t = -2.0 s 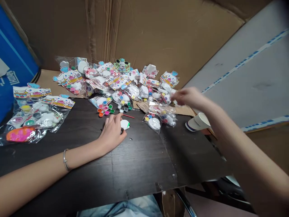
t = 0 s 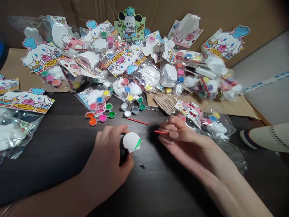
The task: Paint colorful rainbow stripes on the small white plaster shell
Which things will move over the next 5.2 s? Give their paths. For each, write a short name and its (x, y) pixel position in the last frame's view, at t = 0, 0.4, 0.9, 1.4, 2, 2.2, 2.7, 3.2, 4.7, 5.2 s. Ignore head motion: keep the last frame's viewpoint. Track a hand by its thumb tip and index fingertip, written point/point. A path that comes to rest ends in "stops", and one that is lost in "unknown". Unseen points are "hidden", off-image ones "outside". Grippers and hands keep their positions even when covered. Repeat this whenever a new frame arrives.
small white plaster shell: (131, 142) (131, 142) (124, 133) (128, 145) (129, 146) (129, 147) (129, 146) (128, 147) (132, 144) (132, 144)
thin red paintbrush: (168, 133) (165, 127) (171, 132) (162, 127) (105, 111) (102, 110) (101, 112) (101, 110) (155, 131) (155, 131)
left hand: (122, 148)/(129, 131) (123, 149)/(129, 131) (121, 140)/(116, 120) (120, 151)/(126, 130) (121, 152)/(127, 139) (121, 153)/(127, 141) (121, 154)/(127, 144) (119, 154)/(126, 136) (124, 149)/(127, 131) (124, 149)/(128, 131)
right hand: (167, 133)/(173, 124) (166, 128)/(167, 120) (179, 115)/(174, 126) (171, 115)/(163, 123) (99, 107)/(103, 115) (96, 107)/(102, 115) (93, 108)/(102, 118) (96, 100)/(104, 112) (150, 128)/(149, 136) (151, 128)/(149, 136)

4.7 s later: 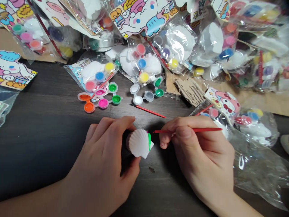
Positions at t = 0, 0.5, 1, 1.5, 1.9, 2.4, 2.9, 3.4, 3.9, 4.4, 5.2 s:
thin red paintbrush: (185, 130) (184, 130) (186, 132) (187, 136) (190, 138) (188, 141) (191, 144) (189, 149) (188, 148) (187, 148) (189, 152)
right hand: (176, 125)/(172, 135) (177, 125)/(171, 136) (179, 124)/(172, 137) (186, 129)/(171, 140) (190, 131)/(172, 141) (186, 133)/(173, 144) (188, 137)/(173, 147) (184, 138)/(173, 149) (184, 139)/(174, 152) (179, 138)/(173, 153) (180, 142)/(174, 158)

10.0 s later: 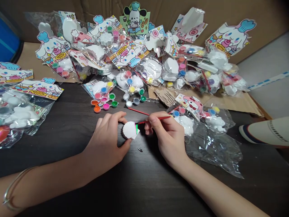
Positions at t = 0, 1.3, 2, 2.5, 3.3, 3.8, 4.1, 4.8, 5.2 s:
thin red paintbrush: (153, 120) (152, 118) (152, 118) (152, 118) (153, 118) (153, 119) (153, 120) (115, 98) (106, 98)
left hand: (125, 135)/(126, 117) (124, 135)/(127, 117) (125, 136)/(127, 118) (124, 135)/(127, 117) (125, 136)/(128, 117) (125, 136)/(127, 117) (125, 136)/(127, 117) (124, 140)/(129, 128) (125, 142)/(129, 133)
right hand: (149, 116)/(147, 123) (149, 113)/(145, 120) (148, 113)/(145, 121) (149, 114)/(145, 121) (149, 114)/(145, 121) (149, 116)/(146, 122) (150, 117)/(146, 125) (110, 99)/(112, 103) (101, 99)/(104, 105)

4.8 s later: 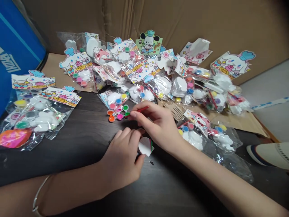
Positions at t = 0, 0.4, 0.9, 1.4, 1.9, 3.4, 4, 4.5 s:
thin red paintbrush: (137, 112) (126, 110) (124, 110) (132, 107) (179, 137) (171, 136) stops
left hand: (139, 151)/(145, 140) (139, 153)/(143, 144) (139, 154)/(144, 142) (138, 153)/(144, 141) (139, 150)/(145, 134) stops
right hand: (132, 112)/(133, 116) (121, 110)/(123, 115) (120, 112)/(122, 117) (130, 102)/(134, 106) (179, 133)/(174, 136) (169, 133)/(166, 139) stops

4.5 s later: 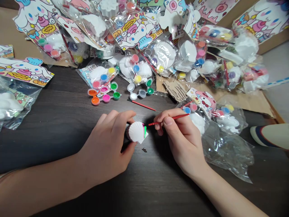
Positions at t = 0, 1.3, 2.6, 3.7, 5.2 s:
thin red paintbrush: (167, 120) (168, 124) (170, 128) (173, 131) (171, 131)
left hand: (129, 137)/(135, 118) (129, 137)/(136, 117) (129, 136)/(136, 116) (133, 141)/(139, 117) (133, 141)/(140, 118)
right hand: (164, 116)/(159, 123) (166, 120)/(160, 128) (170, 124)/(162, 132) (169, 129)/(157, 136) (166, 130)/(158, 139)

